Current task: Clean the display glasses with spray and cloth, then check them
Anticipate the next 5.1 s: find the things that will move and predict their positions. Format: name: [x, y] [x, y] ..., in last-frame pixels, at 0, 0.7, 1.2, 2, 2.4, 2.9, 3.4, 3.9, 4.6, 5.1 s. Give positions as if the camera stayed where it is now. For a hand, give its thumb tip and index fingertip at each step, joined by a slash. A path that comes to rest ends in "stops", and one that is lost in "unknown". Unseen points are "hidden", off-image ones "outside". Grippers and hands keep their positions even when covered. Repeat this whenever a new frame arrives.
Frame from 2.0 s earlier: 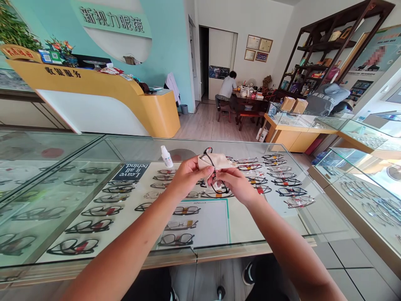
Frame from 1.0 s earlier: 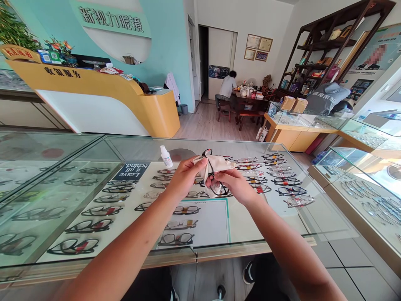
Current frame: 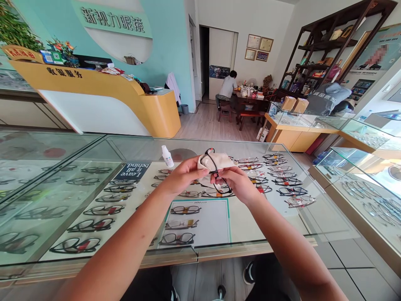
black-framed glasses: [216, 171] [216, 172] [215, 172] [227, 158] [223, 160] [220, 161] [219, 162] [223, 161] stops
cream cleaning cloth: [214, 164] [214, 163] [214, 165] [213, 173] [219, 189] [220, 183] [220, 184] [220, 179] [219, 183] [222, 184]
left hand: [211, 172]/[214, 169] [213, 175]/[213, 169] [217, 173]/[213, 169] [207, 158]/[214, 161] [218, 169]/[219, 179] [223, 169]/[217, 179] [229, 182]/[223, 180] [228, 178]/[225, 175] [217, 165]/[220, 171] [225, 178]/[227, 175]
right hand: [218, 173]/[218, 178] [216, 175]/[215, 180] [215, 175]/[213, 179] [231, 160]/[231, 163] [226, 163]/[225, 166] [222, 166]/[222, 169] [223, 165]/[225, 168] [226, 163]/[227, 166] [220, 167]/[223, 168] [227, 161]/[228, 165]

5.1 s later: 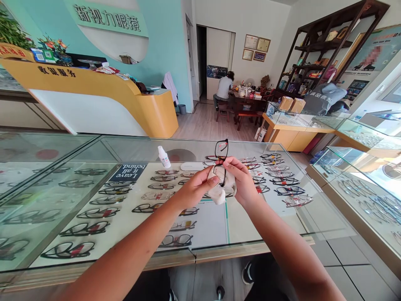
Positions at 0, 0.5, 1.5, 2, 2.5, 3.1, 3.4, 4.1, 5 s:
black-framed glasses: [221, 162] [219, 163] [221, 162] [219, 164] [218, 165] [217, 164] [230, 156] [229, 157] [215, 165]
cream cleaning cloth: [219, 185] [220, 183] [220, 184] [217, 186] [216, 188] [214, 189] [207, 181] [184, 170] [175, 186]
left hand: [222, 179]/[224, 176] [223, 177]/[219, 177] [223, 180]/[224, 177] [214, 169]/[219, 175] [214, 168]/[216, 177] [213, 166]/[213, 178] [201, 157]/[204, 166] [182, 154]/[184, 154] [213, 172]/[204, 150]
right hand: [224, 162]/[225, 165] [222, 164]/[224, 167] [223, 164]/[226, 167] [220, 166]/[222, 170] [217, 168]/[219, 171] [215, 169]/[217, 171] [232, 157]/[233, 162] [234, 156]/[234, 162] [222, 168]/[221, 175]

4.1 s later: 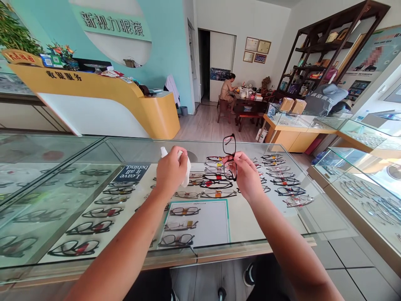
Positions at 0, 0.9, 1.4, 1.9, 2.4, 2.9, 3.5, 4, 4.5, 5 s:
black-framed glasses: [230, 157] [216, 165] [209, 158] [210, 137] [215, 92] [216, 100] [211, 102] [212, 105] stops
cream cleaning cloth: [186, 170] [176, 172] stops
left hand: [184, 154]/[186, 155] [215, 171]/[206, 151] [206, 161]/[189, 147] [203, 143]/[183, 125] [196, 111]/[175, 72] [199, 115]/[177, 90] [194, 113]/[179, 96] [200, 115]/[177, 98] [203, 117]/[176, 98] [202, 117]/[176, 95]
right hand: [235, 156]/[235, 162] [223, 167]/[222, 175] [221, 167]/[231, 154] [226, 148]/[238, 136] [241, 113]/[258, 94] [239, 116]/[250, 104] [238, 115]/[241, 107] [237, 116]/[238, 108] [233, 117]/[234, 109] [233, 117]/[236, 108]

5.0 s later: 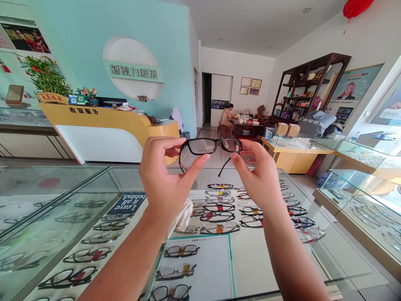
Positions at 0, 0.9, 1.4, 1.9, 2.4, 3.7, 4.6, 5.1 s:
black-framed glasses: [217, 145] [219, 146] [221, 148] [222, 145] [222, 144] [209, 140] [208, 142] [213, 145]
left hand: [207, 156]/[186, 141] [210, 157]/[192, 136] [212, 158]/[196, 138] [210, 156]/[194, 135] [209, 156]/[192, 135] [206, 153]/[184, 130] [208, 154]/[181, 131] [209, 156]/[182, 138]
right hand: [235, 154]/[236, 144] [232, 156]/[236, 145] [232, 157]/[236, 145] [235, 156]/[246, 141] [235, 156]/[247, 141] [234, 156]/[242, 143] [236, 154]/[240, 143] [239, 149]/[243, 142]

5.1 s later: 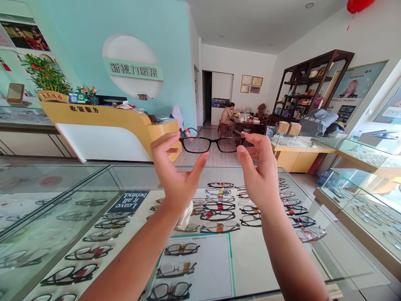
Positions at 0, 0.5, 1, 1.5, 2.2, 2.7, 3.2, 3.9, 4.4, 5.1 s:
black-framed glasses: [213, 143] [217, 147] [218, 148] [218, 149] [220, 149] [213, 143] [209, 141] [209, 141] [207, 142] [212, 148]
left hand: [209, 155]/[181, 136] [214, 160]/[183, 143] [214, 160]/[186, 143] [214, 160]/[186, 142] [215, 161]/[186, 143] [209, 155]/[181, 134] [206, 152]/[181, 131] [207, 152]/[186, 128] [207, 151]/[184, 129] [212, 161]/[173, 138]

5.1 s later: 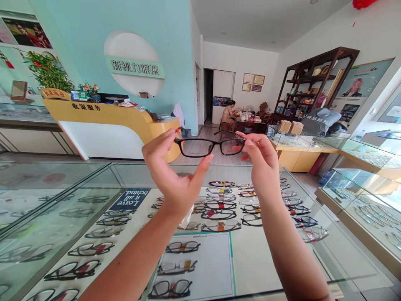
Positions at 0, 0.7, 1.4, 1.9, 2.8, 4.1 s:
black-framed glasses: [215, 146] [207, 140] [215, 143] [219, 147] [225, 164] [274, 234]
left hand: [215, 159]/[175, 135] [208, 150]/[185, 126] [212, 152]/[187, 131] [213, 153]/[195, 132] [230, 171]/[217, 140] [232, 184]/[231, 163]
right hand: [246, 140]/[243, 142] [240, 145]/[242, 138] [246, 140]/[237, 140] [240, 145]/[235, 141] [228, 166]/[228, 168] [278, 237]/[280, 241]

